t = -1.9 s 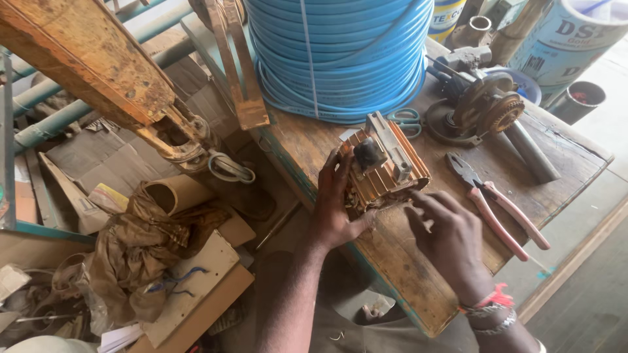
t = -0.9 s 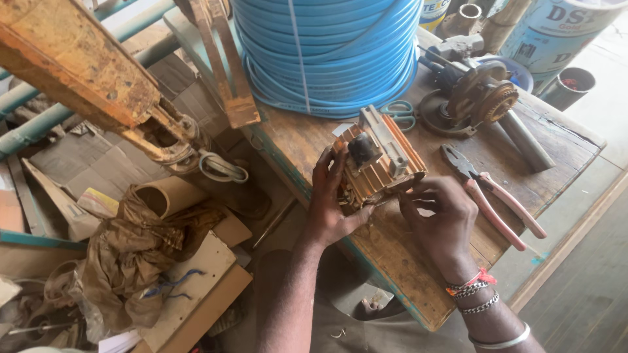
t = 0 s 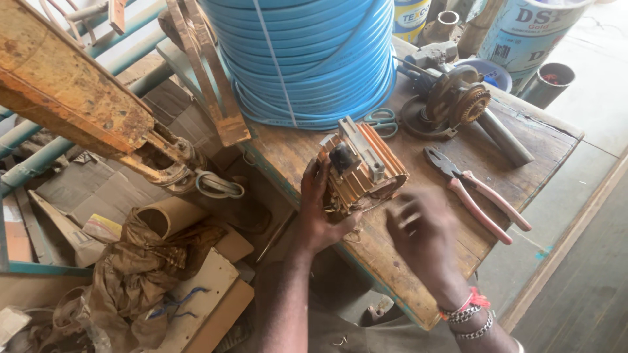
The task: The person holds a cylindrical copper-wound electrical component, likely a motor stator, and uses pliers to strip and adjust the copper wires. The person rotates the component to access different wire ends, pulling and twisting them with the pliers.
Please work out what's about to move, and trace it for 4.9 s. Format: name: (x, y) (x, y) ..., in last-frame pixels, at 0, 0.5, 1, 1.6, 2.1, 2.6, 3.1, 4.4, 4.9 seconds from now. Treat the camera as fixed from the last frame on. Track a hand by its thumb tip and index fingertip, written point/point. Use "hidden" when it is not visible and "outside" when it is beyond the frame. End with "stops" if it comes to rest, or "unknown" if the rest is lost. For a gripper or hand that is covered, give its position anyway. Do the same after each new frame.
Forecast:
orange finned motor stator: (361, 169) (362, 165) (361, 167) (362, 165) (355, 169) (351, 170) (353, 169) (353, 173) (350, 174)
left hand: (359, 213)/(326, 159) (361, 217)/(326, 160) (360, 219)/(325, 161) (352, 209)/(336, 194) (338, 210)/(333, 195) (339, 214)/(323, 214) (341, 219)/(332, 206) (335, 228)/(340, 228) (320, 226)/(316, 246)
right hand: (385, 206)/(396, 190) (362, 209)/(365, 202) (376, 231)/(368, 223) (366, 208)/(366, 208) (369, 191)/(377, 154) (366, 194)/(377, 162) (366, 195)/(377, 166) stops

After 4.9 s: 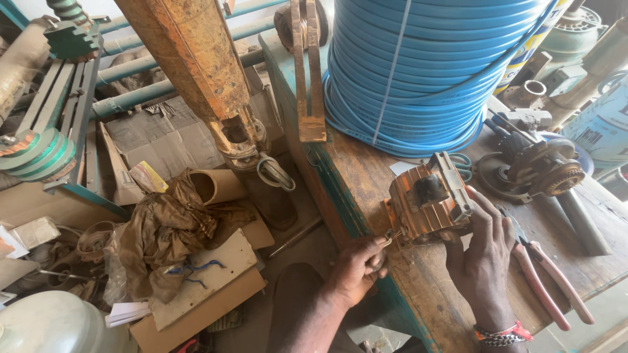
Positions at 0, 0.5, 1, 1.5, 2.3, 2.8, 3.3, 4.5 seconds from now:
orange finned motor stator: (428, 202) (429, 201) (430, 201) (430, 200) (434, 204) (447, 201) (446, 202) (456, 209)
left hand: (379, 241)/(369, 259) (410, 252)/(385, 218) (408, 233)/(402, 231) (405, 244)/(402, 238) (404, 229)/(381, 209) (441, 231)/(443, 181) (441, 240)/(442, 184) (494, 187)/(469, 184)
right hand: (442, 227)/(467, 205) (441, 230)/(464, 199) (440, 226)/(466, 196) (446, 230)/(468, 198) (467, 246)/(478, 231) (439, 235)/(435, 230) (435, 235)/(438, 240) (445, 242)/(440, 241)

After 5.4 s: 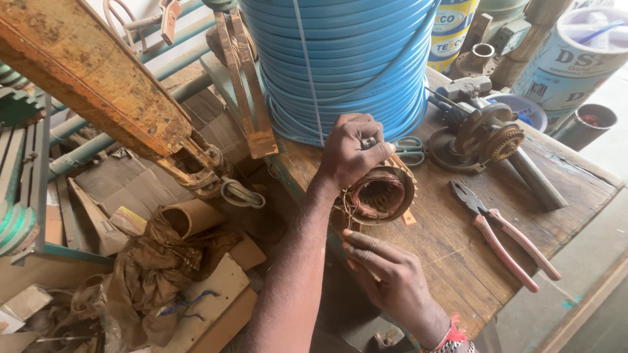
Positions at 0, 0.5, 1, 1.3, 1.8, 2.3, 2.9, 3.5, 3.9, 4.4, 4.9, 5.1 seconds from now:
orange finned motor stator: (379, 190) (374, 178) (373, 175) (373, 175) (374, 184) (376, 184) (346, 195) (321, 271) (372, 242) (374, 233) (362, 231) (361, 225)
left hand: (389, 145)/(377, 151) (385, 136)/(374, 146) (384, 129)/(376, 137) (386, 129)/(375, 138) (391, 139)/(377, 147) (390, 141)/(378, 146) (317, 182)/(310, 195) (218, 290)/(233, 252) (321, 313)/(291, 237) (339, 284)/(291, 226) (326, 268)/(282, 217) (324, 256)/(287, 210)
right hand: (354, 261)/(347, 247) (346, 267)/(341, 233) (342, 274)/(343, 230) (349, 275)/(348, 229) (384, 242)/(412, 197) (388, 242)/(405, 206) (394, 226)/(385, 207) (380, 225)/(364, 213) (406, 219)/(390, 216) (399, 208)/(383, 209) (392, 194)/(376, 200) (396, 189)/(379, 194)

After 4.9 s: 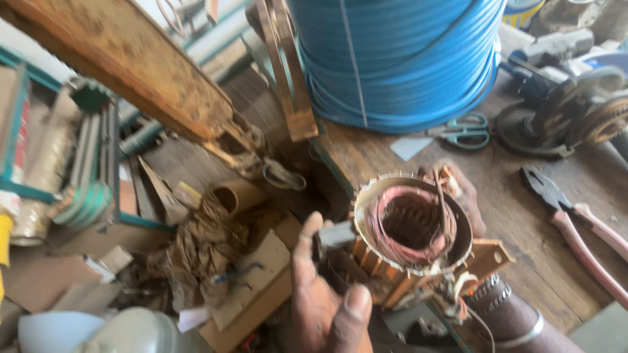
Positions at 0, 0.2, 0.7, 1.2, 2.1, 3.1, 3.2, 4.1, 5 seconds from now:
orange finned motor stator: (410, 233) (408, 226) (380, 238) (382, 236) (404, 225) (427, 185) (432, 184) (434, 193) (430, 207)
left hand: (360, 285)/(316, 215) (357, 273)/(320, 209) (327, 249)/(315, 222) (328, 248)/(317, 222) (351, 249)/(321, 201) (378, 142)/(384, 152) (386, 138)/(393, 142) (412, 200)/(398, 188) (385, 222)/(377, 207)
right hand: (451, 187)/(430, 191) (457, 180)/(434, 184) (435, 204)/(419, 194) (437, 202)/(421, 193) (454, 181)/(432, 177) (489, 156)/(482, 172) (495, 157)/(487, 173) (497, 147)/(484, 165) (512, 249)/(559, 219)

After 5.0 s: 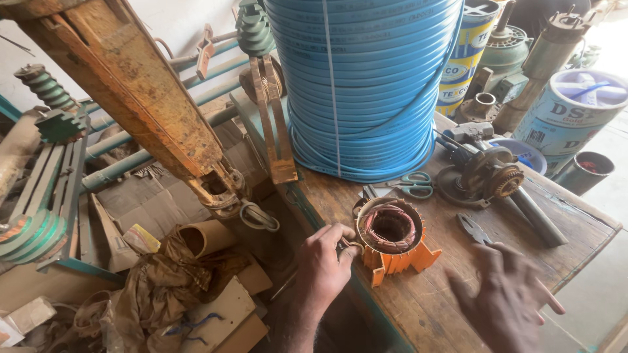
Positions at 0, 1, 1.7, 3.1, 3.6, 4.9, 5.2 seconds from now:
pink-handled pliers: (488, 247) (453, 298) (426, 288) (403, 275) (400, 275) (383, 254) (380, 250)
left hand: (356, 248)/(350, 236) (362, 225)/(358, 222) (362, 241)/(367, 234) (392, 230)/(386, 227) (393, 227)/(388, 223) (375, 212)/(375, 206) (374, 218)/(373, 213)
right hand: (448, 273)/(476, 250) (472, 296)/(438, 276) (453, 304)/(409, 301) (432, 327)/(391, 274) (425, 321)/(392, 281) (413, 286)/(367, 258) (406, 273)/(369, 256)

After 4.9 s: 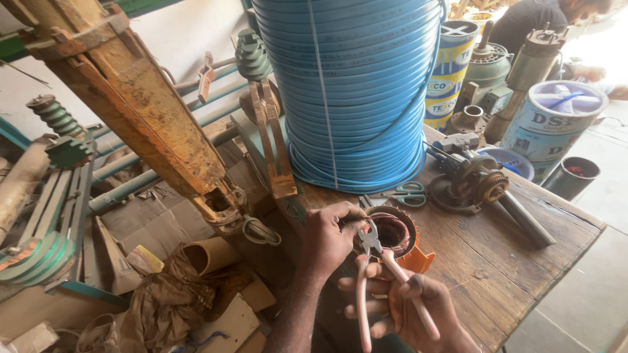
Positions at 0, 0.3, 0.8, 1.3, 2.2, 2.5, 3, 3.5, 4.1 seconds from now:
orange finned motor stator: (392, 239) (391, 237) (391, 240) (383, 241) (384, 243) (383, 243) (378, 240) stops
pink-handled pliers: (376, 261) (373, 257) (379, 256) (471, 268) (450, 268) (451, 268) (442, 271) stops
left hand: (367, 221)/(366, 215) (366, 227)/(365, 222) (356, 222)/(355, 219) (356, 238)/(349, 231) (345, 256)/(347, 250) (353, 256)/(346, 252) (351, 260)/(342, 262) (339, 272)/(349, 289) (346, 262)/(342, 279)
right hand: (405, 290)/(361, 266) (398, 278)/(363, 263) (396, 287)/(369, 260) (461, 294)/(462, 281) (446, 297)/(455, 264) (453, 307)/(461, 267) (375, 297)/(391, 246) (360, 285)/(364, 244) (363, 290)/(371, 246)

